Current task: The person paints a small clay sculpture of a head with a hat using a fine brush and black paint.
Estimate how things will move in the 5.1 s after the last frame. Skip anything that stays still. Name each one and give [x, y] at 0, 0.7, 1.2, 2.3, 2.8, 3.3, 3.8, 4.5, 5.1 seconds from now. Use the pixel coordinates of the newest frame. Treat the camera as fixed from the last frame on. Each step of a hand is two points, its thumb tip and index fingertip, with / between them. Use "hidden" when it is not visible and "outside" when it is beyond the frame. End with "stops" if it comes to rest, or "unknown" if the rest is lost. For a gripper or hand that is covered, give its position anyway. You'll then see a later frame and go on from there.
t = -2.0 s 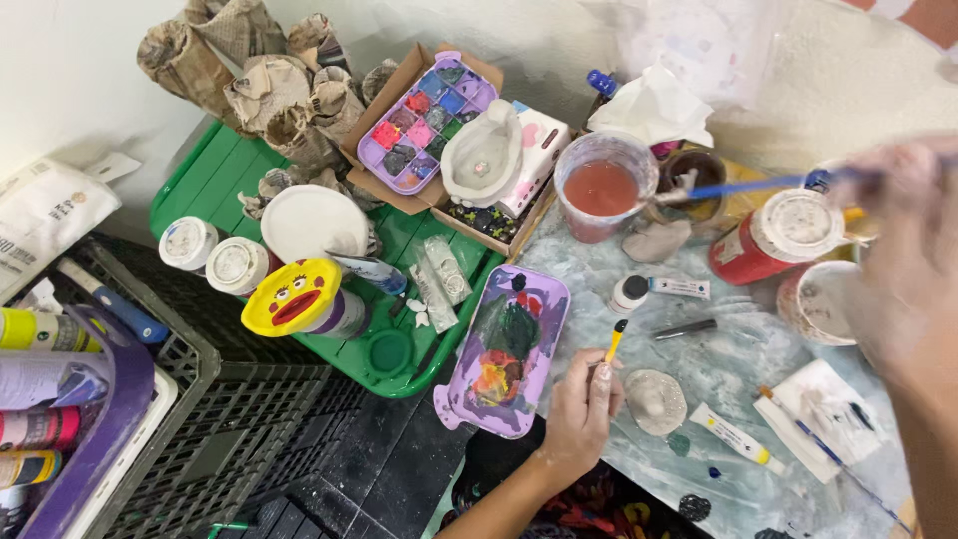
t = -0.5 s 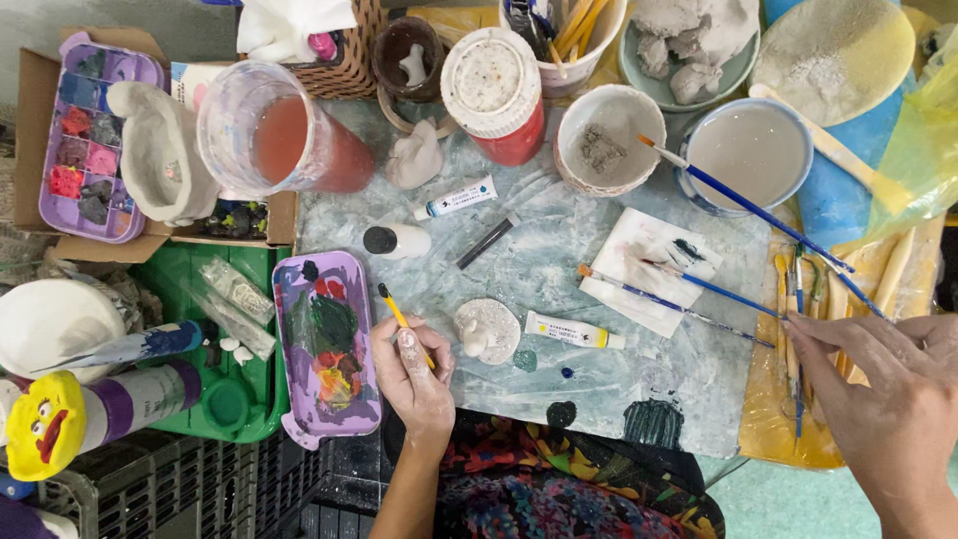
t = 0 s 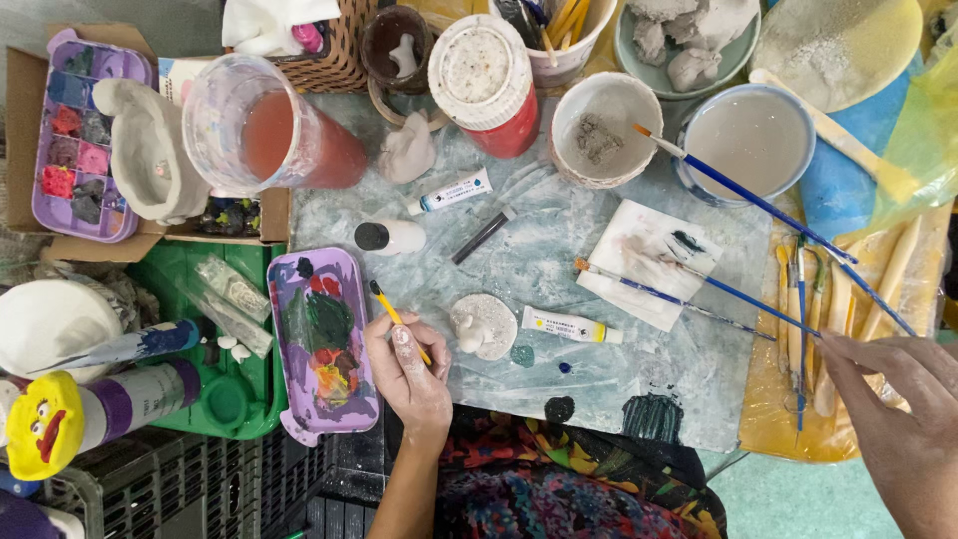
fine blue-handled paintbrush: [763, 307] [771, 327] [762, 308] [773, 293] [776, 299] [775, 301] [786, 299] [805, 280] [721, 245]
yellow sculpting tool with paint-covered tip: [401, 325] [414, 316] [415, 319] [416, 320] stops
left hand: [403, 333]/[410, 317] [414, 325]/[421, 312] [413, 324]/[424, 312] [416, 327]/[426, 315] [416, 326]/[427, 316] [417, 326]/[427, 317] [417, 327]/[425, 316] [422, 329]/[429, 319] [428, 331]/[434, 317]
right hand: [825, 359]/[843, 353] [832, 379]/[846, 368] [826, 356]/[839, 348] [832, 336]/[847, 341] [842, 356]/[851, 351] [836, 358]/[847, 350] [838, 349]/[832, 316] [833, 305]/[843, 303] [717, 238]/[732, 228]

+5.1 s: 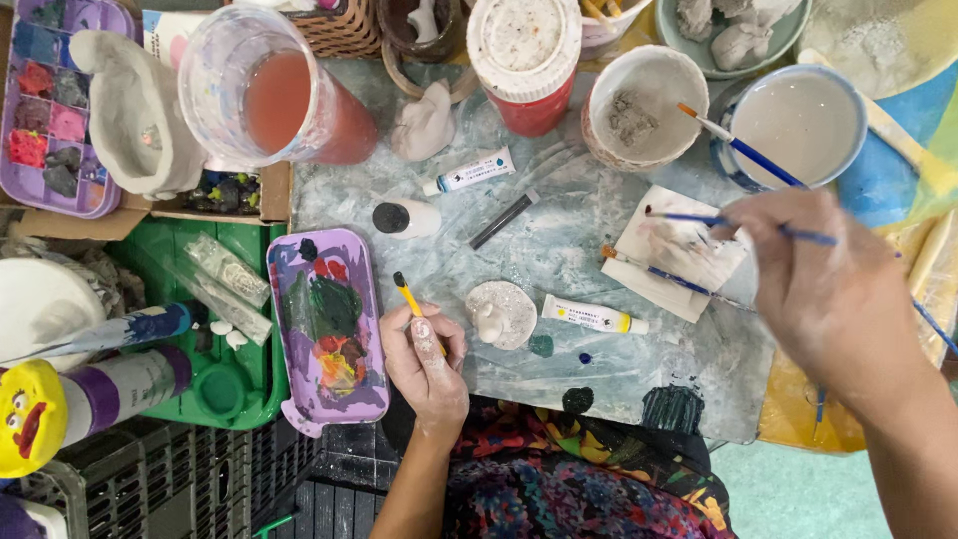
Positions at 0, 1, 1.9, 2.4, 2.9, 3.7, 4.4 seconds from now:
fine blue-handled paintbrush: [744, 225] [889, 182] [919, 69] [910, 86] [901, 108] outside [943, 86]
right hand: [739, 217]/[758, 205] [847, 210]/[855, 214] [933, 38]/[957, 57] [920, 61]/[939, 71] [903, 84]/[921, 102] outside outside

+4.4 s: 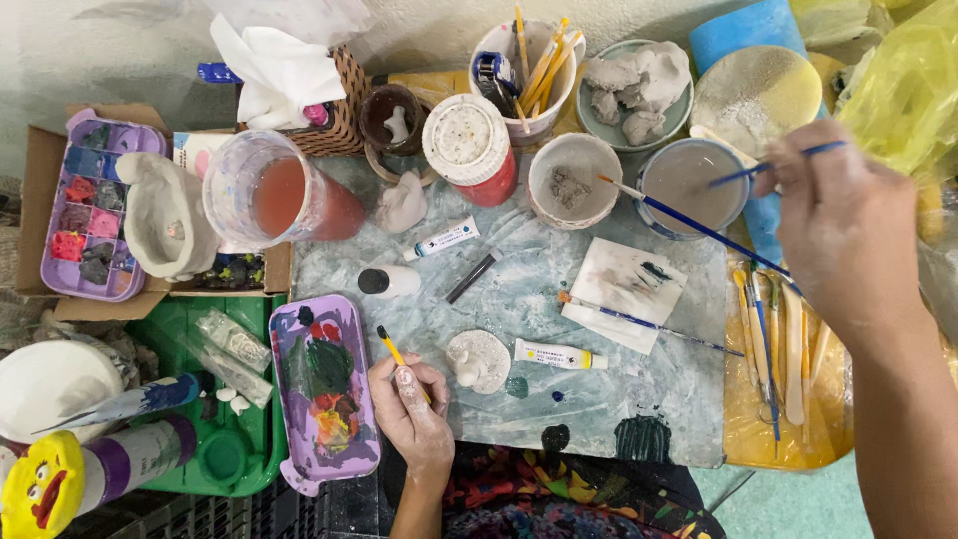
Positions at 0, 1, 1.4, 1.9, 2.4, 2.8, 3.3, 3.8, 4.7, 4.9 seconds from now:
fine blue-handled paintbrush: [768, 166] [680, 275] [675, 279] [763, 297] [723, 310] [744, 347] [740, 366] [716, 371] [670, 494] [676, 491]
yellow sculpting tool with paint-covered tip: [403, 364] [404, 368] [405, 369] [412, 367] [409, 368] [409, 369] [421, 365] [443, 357] stops
left hand: [406, 371]/[412, 359] [409, 376]/[414, 364] [408, 377]/[414, 363] [415, 376]/[420, 363] [414, 379]/[417, 366] [414, 379]/[417, 366] [424, 378]/[421, 362] [443, 371]/[439, 360] stops
right hand: [787, 158]/[786, 169] [678, 269]/[680, 269] [687, 280]/[699, 276] [847, 320]/[800, 310] [735, 297]/[725, 303] [817, 325]/[778, 352] [813, 341]/[776, 369] [759, 386]/[758, 389] [664, 465]/[673, 493] [667, 465]/[665, 485]

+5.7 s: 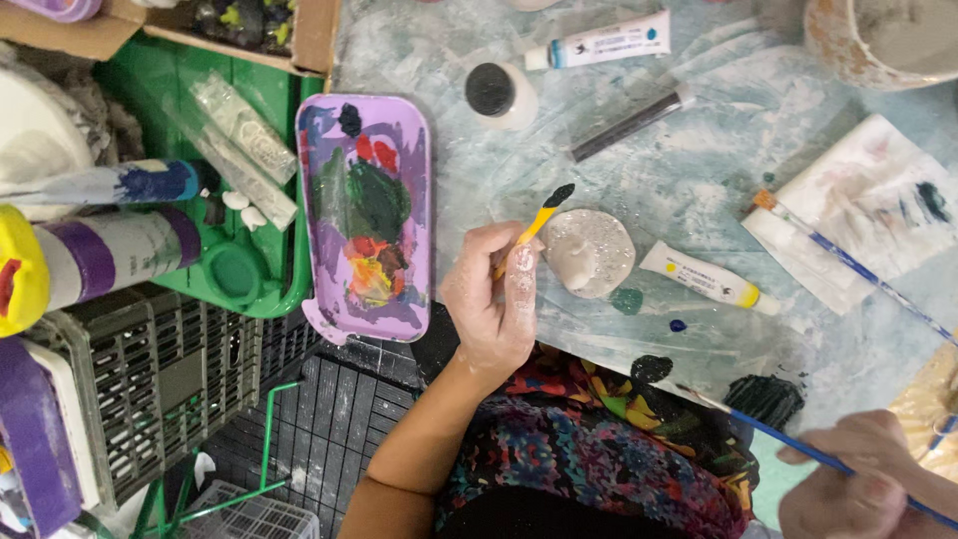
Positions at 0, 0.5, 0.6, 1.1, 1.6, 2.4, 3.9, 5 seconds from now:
fine blue-handled paintbrush: [823, 458] [771, 369] [774, 358] [764, 356] [754, 350] [752, 355] [849, 340] [831, 339]
yellow sculpting tool with paint-covered tip: [531, 231] [494, 260] [495, 265] [490, 286] [488, 287] [478, 289] [542, 223] [566, 268]
left hand: [524, 250]/[523, 240] [547, 255]/[507, 269] [551, 259]/[507, 270] [563, 272]/[511, 285] [563, 269]/[512, 287] [561, 272]/[512, 287] [526, 254]/[513, 198] [546, 300]/[561, 262]
right hand: [864, 447]/[809, 447] [832, 406]/[778, 400] [889, 397]/[800, 387] [756, 347]/[756, 334] [749, 336]/[735, 339] [742, 339]/[716, 353] [933, 387]/[852, 375] [912, 386]/[883, 357]

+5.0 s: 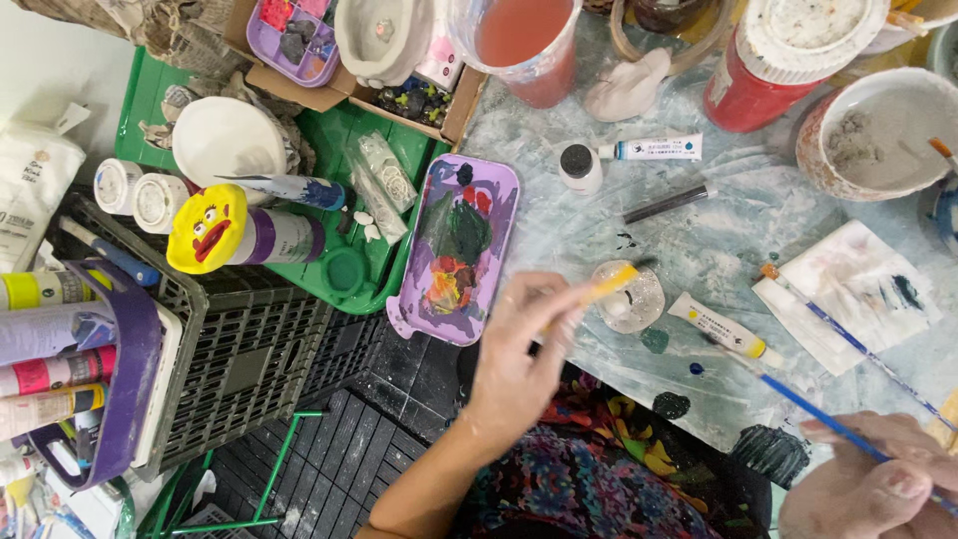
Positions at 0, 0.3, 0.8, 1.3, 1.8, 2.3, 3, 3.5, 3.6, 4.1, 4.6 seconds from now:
fine blue-handled paintbrush: [831, 422] [818, 425] [828, 419] [823, 397] [782, 417] [804, 437] [799, 508] [788, 522] [791, 532] outside outside
yellow sculpting tool with paint-covered tip: [596, 292] [628, 332] [636, 340] [545, 311] [540, 329] [544, 316] [547, 411] [531, 482] [534, 495] [537, 475] [525, 485]
small clay head with hat: [629, 299] [629, 299] [629, 299] [629, 299] [629, 299] [616, 303] [659, 408] [663, 477] [667, 492] [671, 488] [666, 507]
left hand: [577, 317]/[593, 286] [602, 354]/[616, 322] [612, 362]/[627, 334] [547, 327]/[552, 320] [614, 356]/[555, 319] [618, 348]/[582, 272] [670, 449]/[586, 389] [678, 505]/[577, 449] [672, 519]/[570, 458] [671, 511]/[580, 462] [656, 524]/[576, 478]
right hand: [905, 472]/[881, 446] [856, 477]/[844, 431] [873, 457]/[869, 428] [836, 423]/[821, 421] [782, 418]/[776, 422] [814, 443]/[794, 450] outside/[815, 502] outside/[798, 517] outside outside outside

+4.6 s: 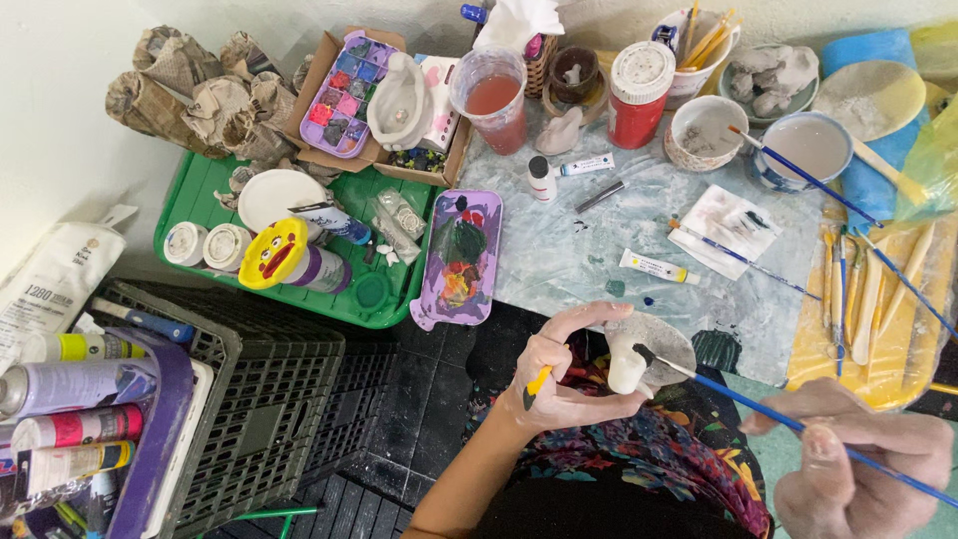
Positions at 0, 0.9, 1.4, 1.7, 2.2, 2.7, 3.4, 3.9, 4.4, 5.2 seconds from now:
fine blue-handled paintbrush: [793, 427] [821, 451] [826, 456] [779, 459] [771, 463] [822, 457] [837, 412] [838, 411] [831, 424] [838, 403]
yellow sculpting tool with paint-covered tip: [539, 380] [537, 385] [527, 362] [527, 353] [526, 354] [533, 342] [572, 328] stops
small clay head with hat: [642, 355] [647, 363] [642, 351] [641, 347] [641, 348] [646, 352] [679, 384] [680, 385] [674, 381] [671, 378]
left hand: [644, 398]/[576, 350] [645, 411]/[574, 361] [649, 392]/[567, 348] [652, 393]/[567, 346] [654, 389]/[568, 343] [650, 405]/[571, 344] [659, 432]/[602, 353] [658, 434]/[594, 354] stops
right hand: [820, 421]/[817, 416] [837, 456]/[872, 437] [865, 455]/[871, 444] [806, 462]/[815, 466] [780, 445]/[762, 460] [863, 463]/[884, 458] [853, 398]/[863, 402] [846, 396]/[859, 398] [862, 414]/[876, 412] [881, 397]/[876, 415]

